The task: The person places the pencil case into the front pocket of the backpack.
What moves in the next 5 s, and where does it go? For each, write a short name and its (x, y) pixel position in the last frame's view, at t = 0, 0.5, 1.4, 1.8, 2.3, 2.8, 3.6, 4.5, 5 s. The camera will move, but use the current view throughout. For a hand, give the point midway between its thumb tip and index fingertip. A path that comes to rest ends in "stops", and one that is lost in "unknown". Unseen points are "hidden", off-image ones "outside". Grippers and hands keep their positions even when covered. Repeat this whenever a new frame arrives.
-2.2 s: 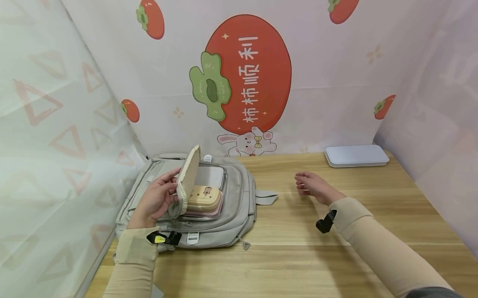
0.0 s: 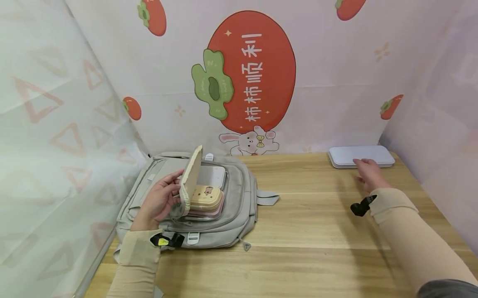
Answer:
light blue pencil case: (361, 156) (361, 156) (361, 156) (358, 160) (349, 168) (348, 174) (347, 178) stops
right hand: (364, 159) (368, 156) (352, 162) (350, 167) (342, 176) (339, 183) (359, 178) (370, 183) (371, 182)

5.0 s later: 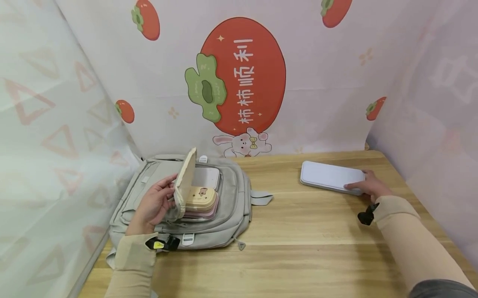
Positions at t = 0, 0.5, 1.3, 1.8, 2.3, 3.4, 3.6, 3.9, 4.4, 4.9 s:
light blue pencil case: (334, 177) (332, 176) (330, 175) (330, 170) (328, 170) (319, 166) (317, 166) (315, 165) (312, 165) (307, 166)
right hand: (359, 180) (363, 176) (363, 172) (361, 168) (359, 167) (348, 164) (347, 163) (345, 163) (341, 163) (335, 162)

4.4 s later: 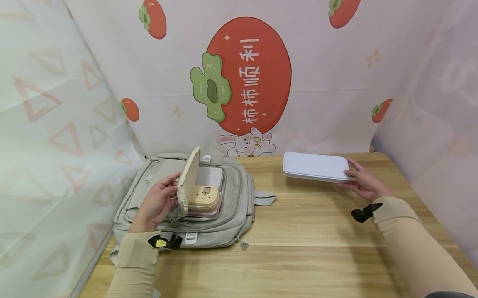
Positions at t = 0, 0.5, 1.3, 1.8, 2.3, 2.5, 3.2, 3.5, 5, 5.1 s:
light blue pencil case: (316, 166) (311, 167) (301, 165) (298, 165) (292, 166) (290, 166) (285, 168) (284, 168) (270, 168) (269, 168)
right hand: (346, 164) (340, 163) (330, 160) (326, 160) (321, 161) (320, 161) (315, 163) (312, 163) (299, 163) (299, 163)

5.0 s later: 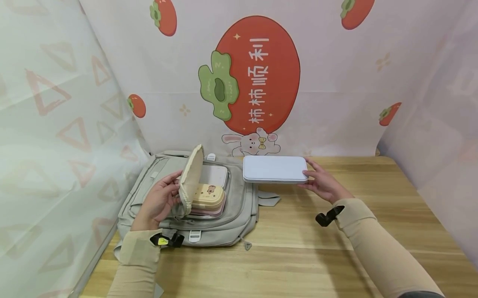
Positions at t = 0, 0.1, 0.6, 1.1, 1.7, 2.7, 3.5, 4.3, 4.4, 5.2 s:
light blue pencil case: (275, 169) (275, 169) (270, 166) (262, 170) (255, 172) (245, 174) (233, 175) (226, 173) (224, 173) (219, 174)
left hand: (182, 176) (182, 176) (183, 176) (184, 177) (183, 177) (183, 177) (184, 176) (189, 175) (192, 176) (198, 178)
right hand: (305, 165) (305, 164) (300, 162) (292, 166) (284, 168) (274, 169) (263, 172) (253, 170) (251, 170) (233, 172)

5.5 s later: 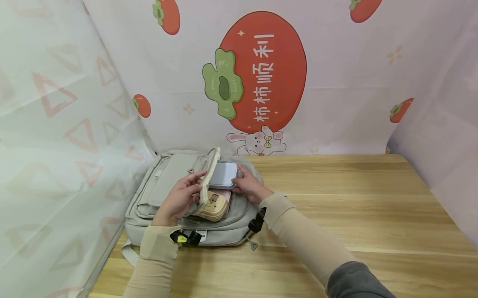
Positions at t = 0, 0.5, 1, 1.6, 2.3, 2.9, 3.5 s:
light blue pencil case: (222, 175) (220, 176) (221, 178) (233, 178) (233, 178) hidden hidden
yellow cartoon pencil case: (214, 205) (214, 205) (214, 205) (214, 205) (232, 202) (231, 200) hidden
left hand: (203, 179) (204, 179) (205, 181) (219, 189) (217, 187) (221, 188) (232, 201)
right hand: (234, 172) (227, 174) (238, 175) (255, 186) (220, 205) (224, 198) (262, 195)

